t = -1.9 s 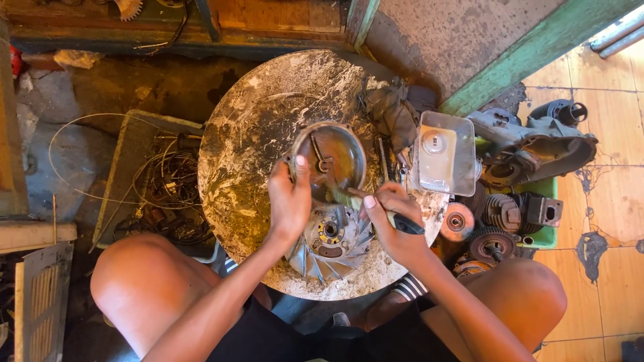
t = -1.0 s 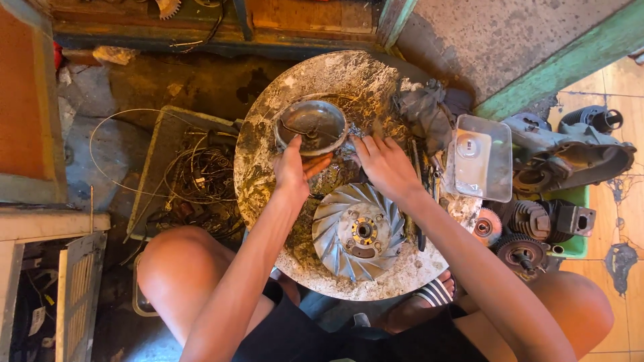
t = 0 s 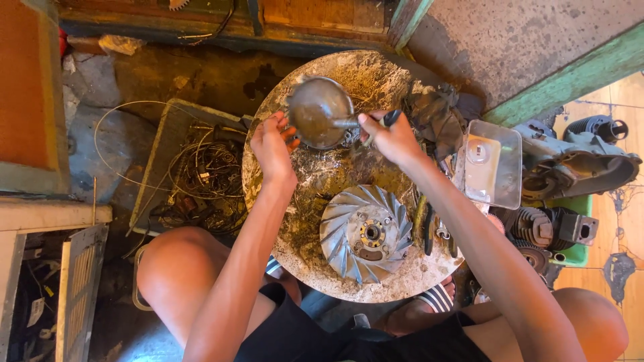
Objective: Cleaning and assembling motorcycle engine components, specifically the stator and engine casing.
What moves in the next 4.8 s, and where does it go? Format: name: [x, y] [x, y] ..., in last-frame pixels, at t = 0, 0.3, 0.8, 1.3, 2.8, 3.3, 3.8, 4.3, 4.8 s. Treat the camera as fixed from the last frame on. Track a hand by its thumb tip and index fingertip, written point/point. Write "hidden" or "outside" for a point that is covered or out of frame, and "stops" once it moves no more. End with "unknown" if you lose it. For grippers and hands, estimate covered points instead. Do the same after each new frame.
round grey metal engine cover: [321, 113] [326, 113] [335, 116] stops
black-handled cleaning brush: [380, 125] [384, 119] [441, 136] [529, 178] [476, 188] stops
finned metal flywheel: [366, 233] [366, 233] [366, 233] [366, 233] [364, 232] [368, 232] [371, 231] [377, 202] [385, 147]
left hand: [275, 119]/[283, 115] [274, 123]/[281, 120] [295, 141]/[303, 137] [328, 161]/[335, 159] [364, 241]/[333, 204] [356, 228]/[322, 205] [358, 217]/[337, 196] [340, 164]/[351, 182] [340, 158]/[339, 145]
right hand: [362, 120]/[359, 133] [366, 104]/[368, 118] [444, 104]/[444, 114] [507, 174]/[502, 169] [378, 278]/[364, 209] [366, 294]/[358, 240] [375, 285]/[367, 247] [405, 223]/[395, 199] [415, 128]/[404, 118]

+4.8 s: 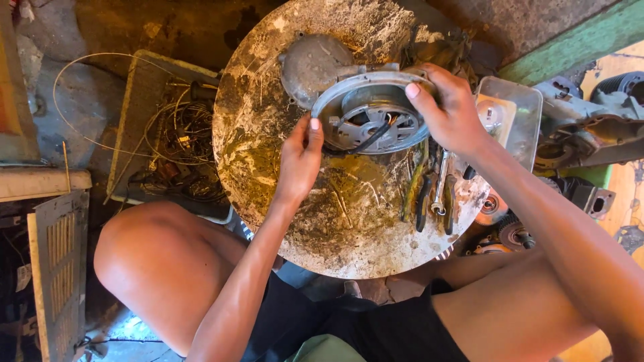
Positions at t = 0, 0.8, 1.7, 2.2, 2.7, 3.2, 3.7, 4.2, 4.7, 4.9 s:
finned metal flywheel: [374, 111] [377, 110] [379, 112] [376, 116] [379, 118] [384, 121] [386, 129] [375, 122] [355, 119] [354, 119]
stator plate with copper coils: [374, 129] [377, 125] [376, 128] [372, 131] [374, 133] [377, 137] [378, 152] [385, 140] [365, 136] [367, 135]
left hand: [319, 124]/[321, 108] [341, 134]/[317, 116] [340, 137]/[322, 120] [337, 137]/[312, 114] [335, 136]/[326, 120] [342, 146]/[324, 136] [346, 159]/[316, 133] [363, 158]/[356, 111] [344, 157]/[334, 118] [346, 163]/[333, 120]
right hand: [409, 87]/[398, 74] [423, 81]/[424, 97] [399, 119]/[426, 66] [397, 120]/[401, 95] [401, 115]/[400, 94] [407, 127]/[409, 93] [420, 143]/[409, 98] [398, 124]/[401, 73] [342, 161]/[390, 105] [338, 144]/[397, 94]

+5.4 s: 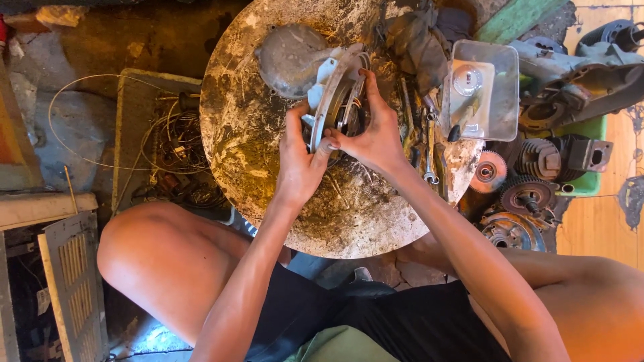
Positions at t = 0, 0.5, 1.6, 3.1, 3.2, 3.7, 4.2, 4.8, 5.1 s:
finned metal flywheel: [333, 98] [340, 99] [308, 125] [303, 138] [302, 140] [321, 148] [334, 149] [345, 165] [338, 163]
stator plate with copper coils: [351, 104] [355, 108] [320, 130] [303, 140] [303, 143] [327, 149] [349, 154] [372, 154] [376, 125]
left hand: [342, 138]/[313, 103] [339, 134]/[312, 106] [302, 119]/[288, 104] [275, 125]/[276, 130] [277, 127]/[277, 131] [293, 133]/[292, 137] [308, 136]/[306, 138] [313, 142]/[313, 143] [305, 144]/[305, 144]
right hand: [329, 135]/[362, 74] [331, 139]/[369, 76] [303, 162]/[331, 85] [310, 186]/[289, 103] [312, 189]/[292, 106] [332, 188]/[318, 114] [357, 201]/[332, 113] [375, 188]/[355, 118] [386, 154]/[362, 115]

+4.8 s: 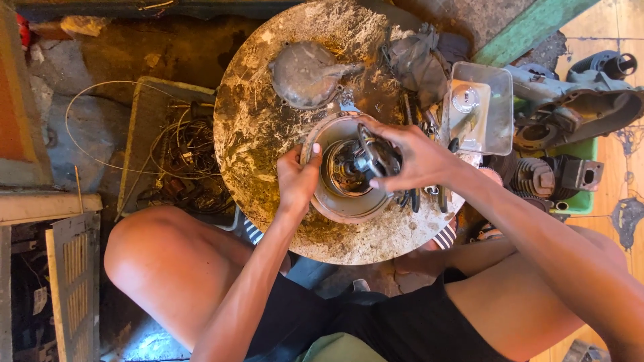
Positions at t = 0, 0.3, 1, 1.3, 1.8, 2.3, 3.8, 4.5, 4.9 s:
stator plate with copper coils: [375, 157] [381, 129] [397, 138] [397, 142] [374, 146] [374, 149] [383, 158] [365, 170] [363, 177]
left hand: [319, 145]/[319, 147] [311, 147]/[311, 148] [306, 149]/[300, 152] [311, 146]/[308, 148] [313, 145]/[311, 148] [323, 146]/[308, 150] [325, 149]/[324, 163] [329, 151]/[326, 162] [338, 153]/[337, 166]
right hand: [378, 189]/[361, 123] [390, 155]/[367, 119] [417, 142]/[386, 131] [424, 135]/[392, 127] [391, 132]/[368, 145] [362, 171]/[372, 113] [377, 161]/[379, 132] [349, 202]/[359, 130] [349, 205]/[353, 140]

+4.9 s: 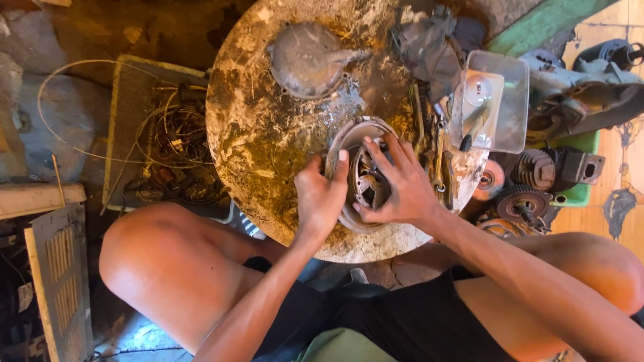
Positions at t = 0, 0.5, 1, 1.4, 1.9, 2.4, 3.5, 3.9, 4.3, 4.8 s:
finned metal flywheel: [364, 174] [363, 174] [363, 175] [364, 173] [364, 172] [362, 168] [359, 165] [358, 166] [354, 165] [347, 169]
stator plate with copper coils: [372, 180] [371, 177] [370, 172] [370, 168] [372, 167] [365, 167] [363, 166] [369, 168] [375, 166] [410, 140]
left hand: [347, 156]/[344, 167] [340, 157]/[338, 170] [339, 154]/[335, 164] [337, 155]/[336, 167] [337, 157]/[335, 172] [337, 150]/[339, 169] [328, 156]/[329, 158] [332, 160]/[329, 162] [324, 159]/[325, 157] [317, 161]/[315, 159]
right hand: [357, 208]/[364, 141] [355, 212]/[359, 133] [363, 207]/[359, 133] [372, 209]/[358, 143] [382, 201]/[358, 143] [370, 211]/[346, 134] [365, 214]/[339, 135] [378, 205]/[355, 137] [374, 216]/[350, 133] [418, 184]/[372, 125]

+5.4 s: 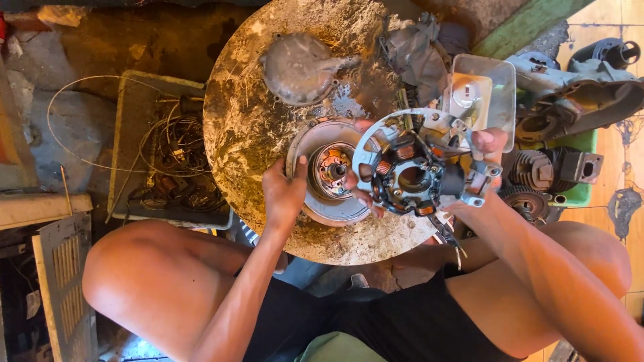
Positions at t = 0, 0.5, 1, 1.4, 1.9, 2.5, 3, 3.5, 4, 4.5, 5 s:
stator plate with copper coils: [414, 167] [418, 169] [509, 105] [569, 59] [441, 119] [368, 156] [352, 165] [352, 162] [365, 144] [369, 139] [361, 150]
right hand: [479, 143]/[368, 109] [504, 135]/[374, 94] [599, 113]/[452, 61] [627, 74]/[497, 27] [479, 122]/[406, 70] [356, 192]/[349, 123] [348, 205]/[337, 131] [346, 200]/[335, 129] [350, 178]/[354, 107] [354, 169]/[361, 99] [348, 184]/[346, 113]

